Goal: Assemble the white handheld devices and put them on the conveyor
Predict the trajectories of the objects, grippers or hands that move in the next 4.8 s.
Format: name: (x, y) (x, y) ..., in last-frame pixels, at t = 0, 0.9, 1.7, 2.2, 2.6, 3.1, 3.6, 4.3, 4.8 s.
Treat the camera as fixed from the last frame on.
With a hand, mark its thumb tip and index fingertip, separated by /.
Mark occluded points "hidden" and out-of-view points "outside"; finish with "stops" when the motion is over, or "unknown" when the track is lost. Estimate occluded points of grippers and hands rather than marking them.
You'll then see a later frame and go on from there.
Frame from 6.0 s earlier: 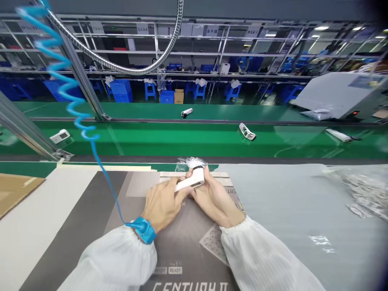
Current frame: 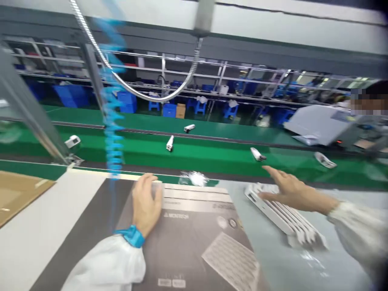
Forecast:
white handheld device: (170, 143) (177, 178) (161, 176) (164, 177) (167, 178) (185, 190) (206, 208) (191, 197) (145, 151)
white plastic cover: hidden hidden hidden (248, 201) (252, 210) hidden hidden hidden hidden
left hand: (158, 186)/(156, 179) (163, 186)/(161, 176) (165, 181)/(165, 187) (168, 182)/(168, 188) (171, 181)/(171, 183) (185, 197)/(185, 189) (205, 218)/(197, 206) (198, 202)/(193, 187) (143, 156)/(141, 152)

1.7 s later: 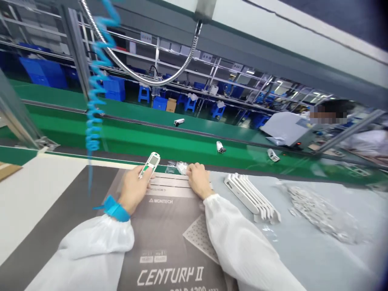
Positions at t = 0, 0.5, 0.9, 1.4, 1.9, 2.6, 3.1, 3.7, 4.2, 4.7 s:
white handheld device: (150, 166) (153, 166) (156, 166) (174, 177) (194, 192) (183, 178) (136, 134) (103, 132) stops
white handheld device: (220, 146) (220, 146) (220, 146) (220, 146) (220, 146) (220, 146) (220, 146) (220, 146) (221, 138) (180, 176)
white plastic cover: hidden (229, 189) (232, 197) hidden hidden hidden hidden hidden hidden hidden
left hand: (154, 168)/(154, 174) (158, 168)/(157, 175) (161, 167)/(160, 170) (174, 183)/(174, 176) (191, 202)/(184, 192) (185, 187)/(182, 174) (133, 144)/(130, 139) (176, 140)/(171, 138) (184, 127)/(178, 138) (183, 185)/(180, 184)
right hand: (189, 171)/(188, 173) (237, 191)/(239, 200) (230, 192)/(233, 196) (181, 176)/(176, 175) (204, 169)/(194, 180) (188, 174)/(180, 177) (186, 175)/(181, 175) (187, 173)/(182, 176) (193, 170)/(188, 172) (179, 180)/(175, 186)

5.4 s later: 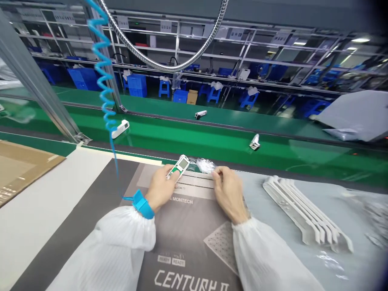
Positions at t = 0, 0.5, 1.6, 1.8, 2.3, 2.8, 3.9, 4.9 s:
white handheld device: (178, 168) (178, 167) (202, 184) (203, 180) (215, 189) (205, 182) hidden (104, 123)
white handheld device: (255, 141) (255, 141) (255, 141) (255, 141) (255, 141) (255, 141) (255, 141) (202, 179)
white plastic cover: hidden (272, 191) (205, 192) (203, 188) hidden hidden hidden hidden
left hand: (179, 172)/(180, 172) (183, 170)/(182, 170) (191, 189)/(193, 181) (192, 187)/(193, 178) (211, 200)/(207, 184) (207, 190)/(202, 172) unknown
right hand: (211, 174)/(211, 178) (281, 196)/(286, 206) (205, 192)/(205, 177) (208, 187)/(210, 172) (229, 169)/(210, 175) (212, 172)/(195, 174) (210, 170)/(204, 174) (209, 173)/(204, 171)

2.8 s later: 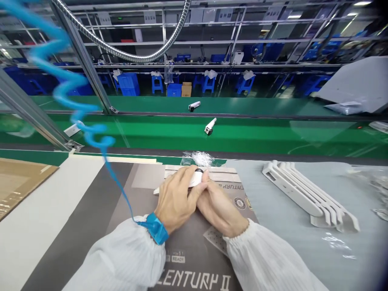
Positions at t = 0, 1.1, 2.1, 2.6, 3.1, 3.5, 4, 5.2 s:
white handheld device: (194, 179) hidden (73, 128) stops
white handheld device: (210, 125) (210, 125) (200, 175) (184, 170) (172, 160) (169, 162) (186, 161) (189, 180)
white plastic cover: hidden hidden hidden hidden hidden (269, 180) (218, 180) hidden
right hand: (207, 165)/(189, 170) (206, 164)/(201, 168) (204, 167)/(200, 165) (205, 173)/(202, 179) (238, 160)/(238, 160) (274, 187)/(276, 196) (218, 167)/(216, 170) (200, 167)/(190, 170)

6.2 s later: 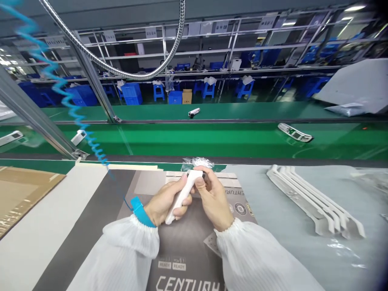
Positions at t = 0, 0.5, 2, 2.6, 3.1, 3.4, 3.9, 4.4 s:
white handheld device: (185, 192) (145, 139) (39, 157) stops
white handheld device: (295, 133) (295, 133) (295, 133) (295, 133) (295, 133) (295, 133) (211, 140) (173, 196)
left hand: (188, 174)/(193, 190) (154, 140)/(150, 139) (181, 159)/(180, 156) (170, 175)/(169, 172) (177, 180)/(177, 178) (175, 180)/(177, 179) (175, 176)/(175, 171) (191, 187)/(194, 184)
right hand: (197, 176)/(195, 170) (196, 175)/(196, 170) (204, 172)/(205, 170) (200, 171)/(201, 168) (188, 183)/(189, 179) (216, 163)/(213, 161) (225, 137)/(222, 134) (199, 177)/(198, 172)

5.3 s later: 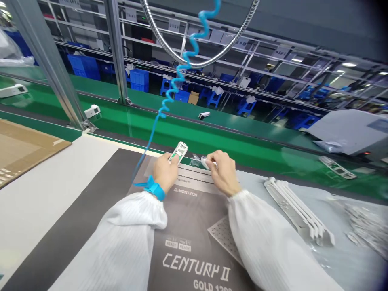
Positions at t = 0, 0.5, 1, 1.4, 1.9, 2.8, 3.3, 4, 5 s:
white handheld device: (178, 154) (179, 153) (177, 152) (179, 152) (210, 168) (228, 176) (212, 177) (155, 128) (141, 123)
white plastic cover: hidden hidden (274, 193) (239, 190) (202, 185) hidden hidden hidden hidden
left hand: (177, 157)/(178, 162) (178, 156)/(177, 160) (180, 155)/(180, 158) (178, 149)/(180, 154) (194, 173)/(197, 163) (210, 182)/(203, 172) (201, 177)/(197, 170) (161, 146)/(158, 139) (183, 171)/(183, 166)
right hand: (205, 163)/(204, 166) (263, 185)/(265, 185) (283, 205)/(287, 202) (245, 193)/(241, 188) (206, 196)/(208, 172) (231, 163)/(216, 168) (217, 166)/(208, 167) (209, 170)/(206, 168) (205, 182)/(205, 172)

